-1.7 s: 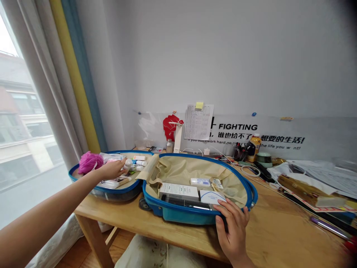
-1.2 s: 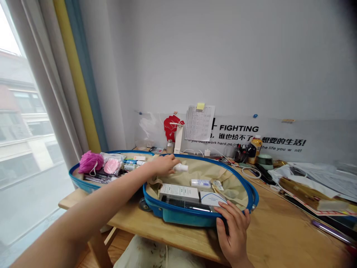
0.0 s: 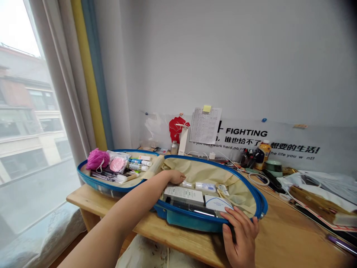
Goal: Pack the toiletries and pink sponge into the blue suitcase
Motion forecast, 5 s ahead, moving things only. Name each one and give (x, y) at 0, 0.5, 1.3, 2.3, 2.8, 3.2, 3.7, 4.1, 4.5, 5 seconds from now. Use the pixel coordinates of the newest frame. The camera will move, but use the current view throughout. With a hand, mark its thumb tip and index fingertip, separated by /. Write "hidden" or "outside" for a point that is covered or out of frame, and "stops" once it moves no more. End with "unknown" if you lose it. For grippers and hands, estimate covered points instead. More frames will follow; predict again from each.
small white-capped tube: (145, 163) (145, 163) (173, 149) (182, 177) stops
white tube with orange mark: (145, 158) (145, 158) (145, 158) (145, 158) (145, 158) (145, 157) (145, 156) (171, 150) (182, 167) (182, 172)
left hand: (186, 180)/(186, 176) (143, 166)/(142, 162) (166, 154)/(169, 146) (181, 179)/(180, 174) (182, 172)/(182, 168) (155, 156)/(154, 151) (147, 163)/(146, 159) (168, 154)/(167, 149) (180, 171)/(180, 166) (180, 174)/(179, 170)

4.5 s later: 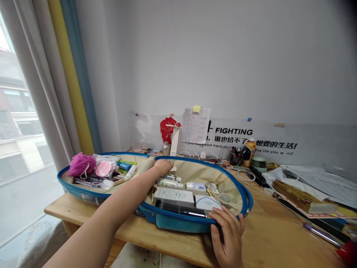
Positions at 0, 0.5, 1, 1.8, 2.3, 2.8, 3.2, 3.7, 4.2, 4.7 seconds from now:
small white bottle: (131, 172) (131, 172) (131, 172) (131, 172) (134, 162) (137, 153) (180, 165) (188, 179) (190, 180) (191, 182)
left hand: (171, 172)/(171, 167) (171, 175)/(170, 171) (172, 176)/(171, 171) (163, 159)/(161, 154) unknown

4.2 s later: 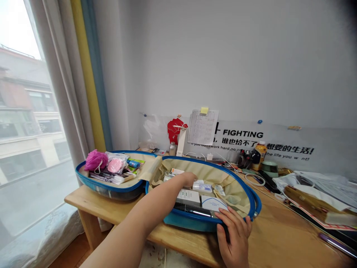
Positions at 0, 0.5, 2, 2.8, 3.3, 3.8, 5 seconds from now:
small blue bottle: hidden (134, 163) (199, 173) (198, 176) stops
round pink sponge in wrapper: (115, 165) (115, 165) (115, 165) (115, 165) (115, 165) (122, 157) (173, 178)

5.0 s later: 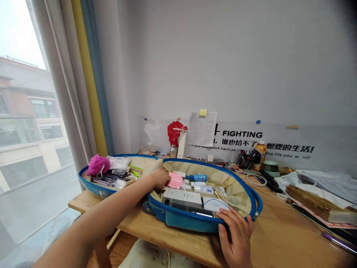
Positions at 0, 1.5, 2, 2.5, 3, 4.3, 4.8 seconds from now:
pack of cotton swabs: (122, 182) (119, 176) (150, 155) (176, 185) (172, 176) (190, 174) (195, 184)
left hand: (168, 187)/(166, 184) (124, 173)/(122, 169) (150, 158)/(151, 155) (176, 189)/(177, 184) (175, 173)/(177, 172) (189, 182)/(192, 165) (195, 194)/(198, 181)

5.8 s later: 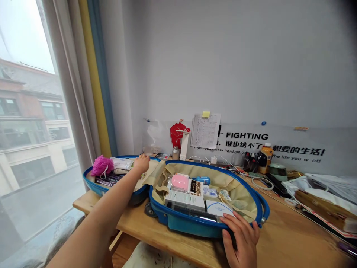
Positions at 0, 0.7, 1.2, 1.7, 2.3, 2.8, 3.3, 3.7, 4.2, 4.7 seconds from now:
loose cotton swabs: hidden (133, 181) (133, 181) (136, 178) (139, 179) (140, 180) (133, 179) (139, 179) (170, 160) (180, 180)
left hand: (153, 164)/(151, 159) (138, 175)/(137, 171) (141, 175)/(139, 172) (145, 177)/(144, 173) (146, 179)/(145, 174) (145, 181)/(144, 176) (140, 177)/(138, 173) (144, 180)/(143, 177) (168, 167)/(165, 162) (180, 184)/(178, 180)

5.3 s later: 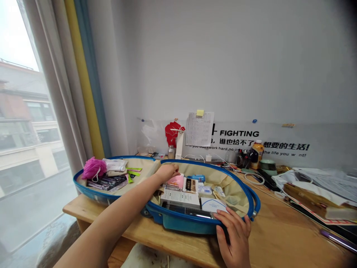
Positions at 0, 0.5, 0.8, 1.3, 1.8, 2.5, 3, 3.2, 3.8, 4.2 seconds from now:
green and black sachet: (128, 178) (128, 178) (128, 178) (128, 178) (128, 178) (128, 178) (127, 180) (131, 174) (174, 176) (186, 194)
left hand: (179, 174)/(176, 172) (178, 175)/(176, 174) (180, 179)/(177, 177) (180, 188)/(175, 185) (178, 181)/(177, 179) (142, 166)/(140, 163) (132, 179)/(131, 176) (133, 173)/(133, 172) (177, 177)/(178, 174) (181, 198)/(183, 190)

